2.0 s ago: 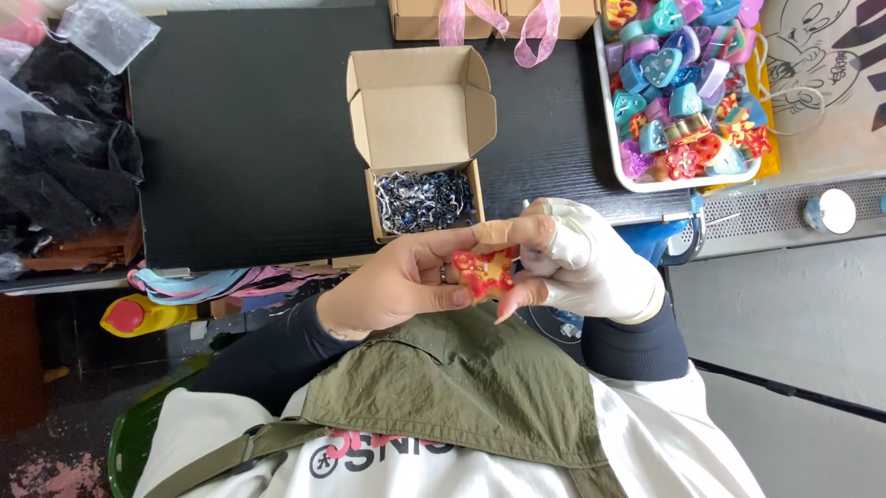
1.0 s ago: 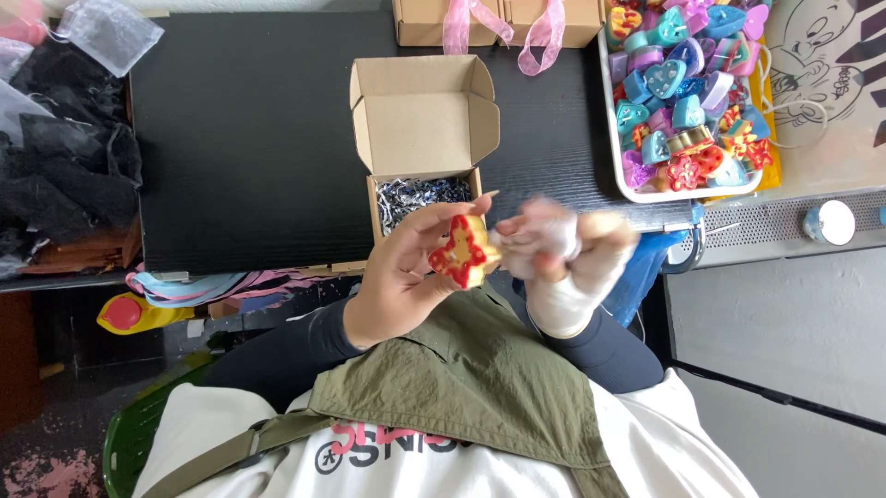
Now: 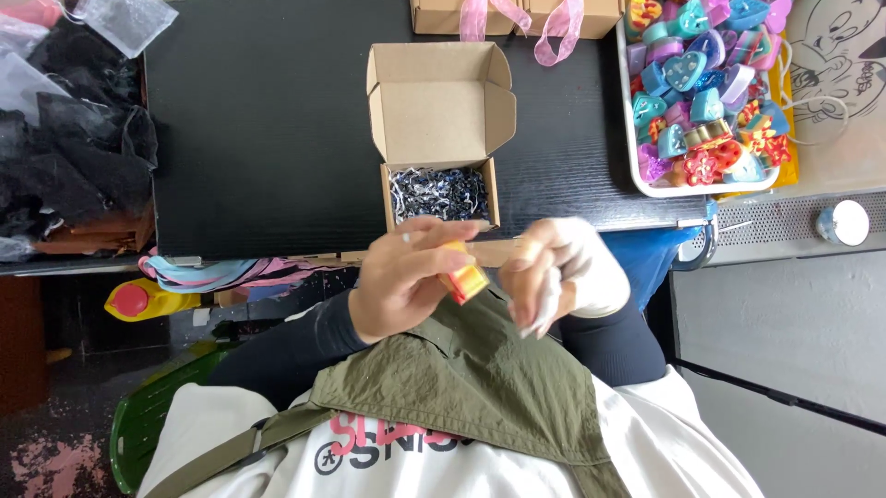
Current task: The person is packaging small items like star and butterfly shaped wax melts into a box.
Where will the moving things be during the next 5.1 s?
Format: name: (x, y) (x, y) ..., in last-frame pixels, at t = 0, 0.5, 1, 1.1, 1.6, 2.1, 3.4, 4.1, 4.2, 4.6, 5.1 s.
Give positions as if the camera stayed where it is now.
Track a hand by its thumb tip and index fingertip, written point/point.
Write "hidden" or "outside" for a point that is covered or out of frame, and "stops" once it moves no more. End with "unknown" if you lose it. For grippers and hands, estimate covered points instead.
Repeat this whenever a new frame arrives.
red and yellow butterfly wax melt: (462, 274) (476, 295) (461, 275) (459, 275) (460, 258) (473, 253) (463, 242) (295, 193) (295, 194) (293, 184) (296, 185)
white wiping cloth: (545, 297) (514, 294) (486, 279) (489, 285) (527, 272) (508, 276) (504, 271) hidden hidden hidden hidden
left hand: (470, 275)/(470, 258) (485, 304)/(485, 260) (495, 310)/(465, 237) (488, 324)/(465, 247) (482, 310)/(481, 242) (488, 287)/(497, 243) (477, 293)/(465, 216) (334, 189)/(275, 161) (337, 190)/(284, 165) (341, 174)/(268, 164) (338, 175)/(257, 148)
right hand: (530, 270)/(521, 237) (508, 305)/(525, 287) (475, 303)/(482, 270) (475, 303)/(485, 272) (502, 275)/(538, 256) (486, 273)/(508, 257) (484, 261)/(474, 242) (787, 151)/(854, 122) (790, 139)/(853, 104) (768, 126)/(816, 104) (738, 129)/(809, 101)

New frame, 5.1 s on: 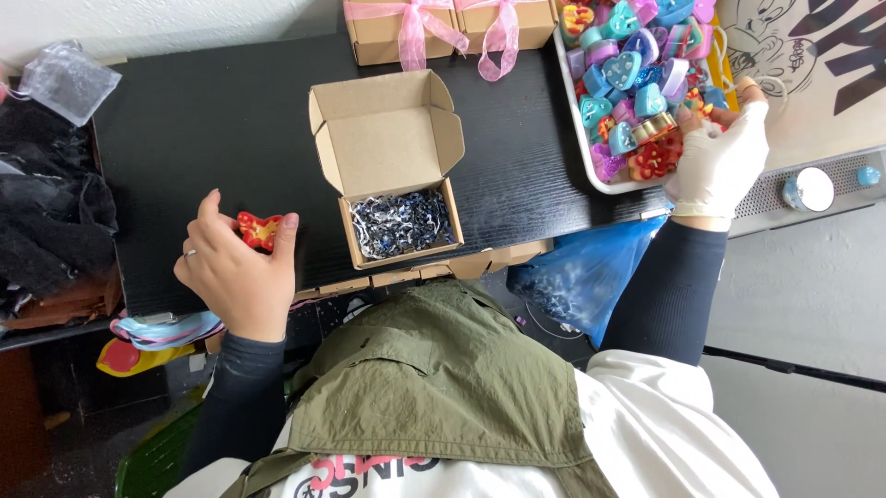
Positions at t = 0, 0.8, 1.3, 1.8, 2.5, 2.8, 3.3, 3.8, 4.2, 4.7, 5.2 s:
red and yellow star wax melt: hidden (510, 274) (427, 307) (420, 288) (408, 305) (402, 274) (406, 261) (426, 302) (426, 314) (447, 331) (404, 300)
white wiping cloth: hidden (557, 274) (490, 270) (445, 269) (432, 293) (456, 270) (410, 325) (439, 287) (453, 315) (434, 307) (555, 254)
left hand: (299, 216)/(215, 202) (381, 287)/(391, 254) (419, 338)/(434, 291) (416, 312)/(403, 269) (411, 317)/(393, 279) (406, 302)/(390, 258) (402, 286)/(388, 245) (411, 316)/(403, 230) (413, 323)/(407, 222) (421, 330)/(415, 223) (403, 326)/(407, 250)
right hand: (680, 119)/(739, 86) (527, 314)/(534, 255) (481, 321)/(495, 252) (449, 273)/(471, 238) (436, 305)/(464, 274) (458, 279)/(480, 248) (448, 323)/(448, 319) (457, 285)/(457, 253) (473, 316)/(477, 297) (456, 315)/(441, 297) (583, 207)/(583, 214)

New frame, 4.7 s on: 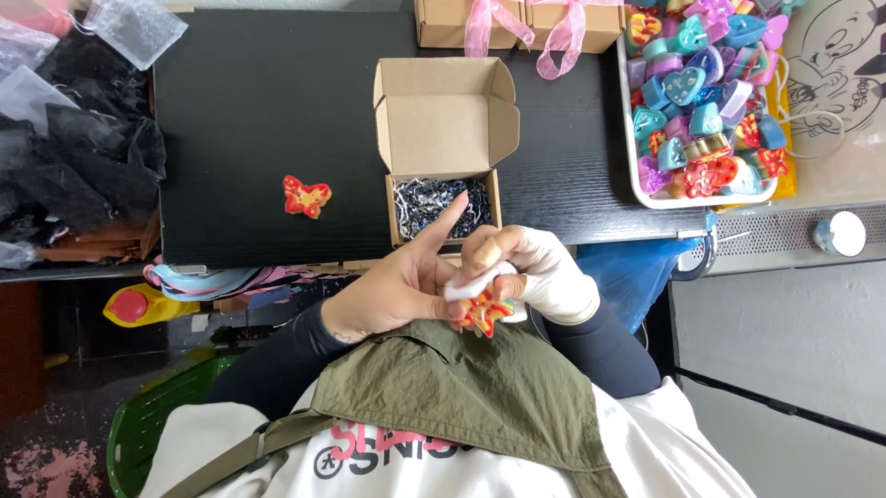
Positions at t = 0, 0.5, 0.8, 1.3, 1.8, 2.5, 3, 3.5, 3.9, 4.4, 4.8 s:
red and yellow star wax melt: (483, 310) (445, 272) (351, 230) (345, 216) (343, 198) stops
red and yellow oval wax melt: (723, 170) (723, 170) (723, 170) (741, 162) (684, 205) (487, 290) (465, 277) (444, 264) (467, 260) (465, 264) (434, 263)
white wiping cloth: (478, 282) (605, 248) (621, 248) (647, 248) (673, 247) (527, 270) (467, 286) (503, 265) (484, 292) (476, 300) (482, 305)
left hand: (459, 305)/(463, 198) (440, 298)/(457, 221) (357, 249)/(358, 207) (353, 228)/(330, 201) (362, 212)/(341, 183) (479, 319)/(497, 275) (468, 309)/(471, 268) (451, 291)/(443, 240) (472, 272)/(470, 240) (459, 292)/(483, 243) (435, 278)/(435, 244)
right hand: (500, 293)/(485, 274) (644, 204)/(641, 212) (739, 187)/(796, 154) (714, 176)/(777, 133) (652, 230)/(726, 165) (504, 293)/(501, 208) (479, 285)/(469, 274) (520, 265)/(518, 256) (491, 258)/(494, 177) (468, 285)/(469, 199) (471, 283)/(461, 217)

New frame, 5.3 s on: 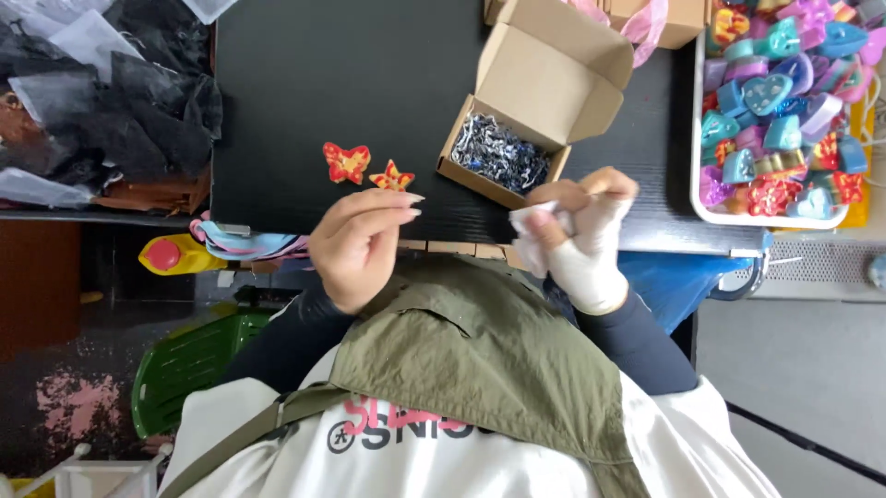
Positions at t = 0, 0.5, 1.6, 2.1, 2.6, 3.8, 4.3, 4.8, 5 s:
round red, teal and purple wax melt: hidden hidden hidden hidden hidden (626, 221) (543, 230) (516, 219) (507, 216)
white wiping cloth: (536, 235) (544, 218) hidden hidden hidden (674, 262) (656, 271) (594, 263) (586, 275)
open cardboard box with shredded paper: (514, 129) (495, 149) (488, 164) (500, 172) (497, 169) (514, 157) stops
left hand: (397, 206)/(402, 210) (263, 189)/(262, 197) (465, 235)/(461, 219) (465, 243)/(463, 218) (455, 239)/(458, 214) (538, 260)/(546, 189) (549, 266)/(551, 205) (520, 229)/(542, 192) (513, 225)/(534, 190)
right hand: (529, 218)/(580, 199) (495, 241)/(508, 193) (817, 198)/(824, 194) (830, 103)/(831, 64) (805, 93)/(858, 53) (629, 238)/(625, 233) (643, 269)/(714, 187) (586, 250)/(607, 191) (575, 256)/(592, 218)

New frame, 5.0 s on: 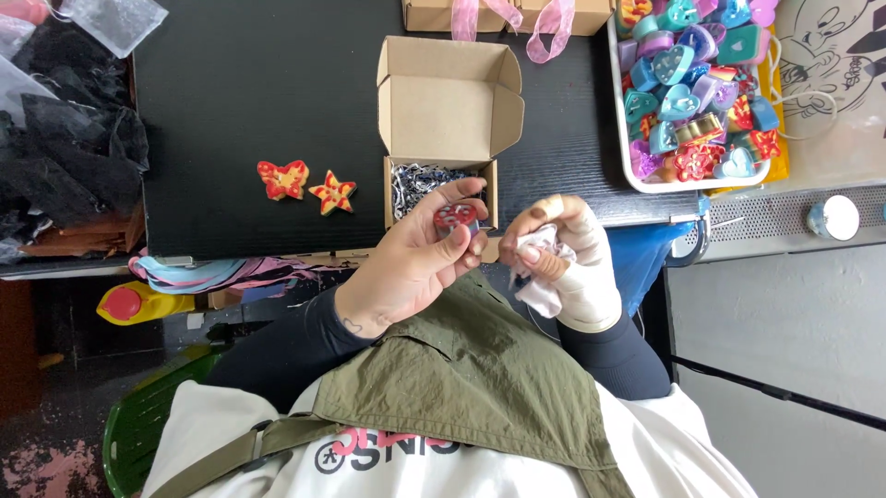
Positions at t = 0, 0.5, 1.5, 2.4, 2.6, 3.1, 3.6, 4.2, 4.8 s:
round red, teal and purple wax melt: (455, 221) (470, 229) (474, 265) (494, 242) (487, 236) (493, 230) (490, 233) (488, 231) (493, 256)
white wiping cloth: (540, 271) (517, 275) (497, 296) (563, 281) (546, 282) (523, 273) (519, 268) (532, 269) (513, 282)
left hand: (460, 230)/(481, 191) (473, 261)/(477, 183) (480, 277)/(482, 238) (487, 273)/(501, 222) (479, 249)/(492, 218) (475, 227)/(495, 218) (478, 230)/(493, 219) (486, 245)/(482, 210) (487, 282)/(504, 231)
right hand: (526, 254)/(539, 213) (493, 272)/(561, 218) (477, 292)/(518, 228) (567, 267)/(585, 251) (538, 265)/(566, 250) (506, 245)/(555, 232) (514, 221)/(562, 235) (535, 213)/(567, 215) (508, 248)/(564, 261)

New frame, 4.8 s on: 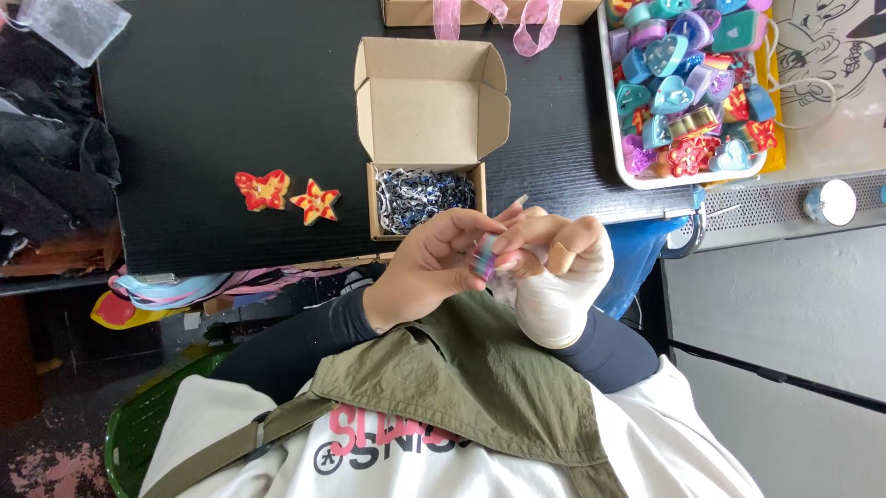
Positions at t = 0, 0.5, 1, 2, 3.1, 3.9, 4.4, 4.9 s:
round red, teal and purple wax melt: (485, 257) (479, 250) (469, 266) (470, 243) hidden (476, 275) (476, 263) (434, 267)
white wiping cloth: (505, 284) (650, 219) (609, 228) (517, 246) (482, 257) (470, 236) (490, 290) (472, 298)
left hand: (480, 284)/(496, 231) (463, 275)/(492, 226) (459, 293)/(472, 248) (482, 278)/(476, 216) (470, 277)/(471, 198) (477, 306)/(474, 267) (465, 287)/(483, 244) (444, 293)/(449, 245)
right hand: (500, 249)/(557, 261) (663, 157)/(709, 193) (751, 49)/(783, 32) (514, 246)/(562, 210) (498, 248)/(492, 210) (486, 235)/(495, 186) (501, 264)/(488, 186) (461, 263)/(433, 204)

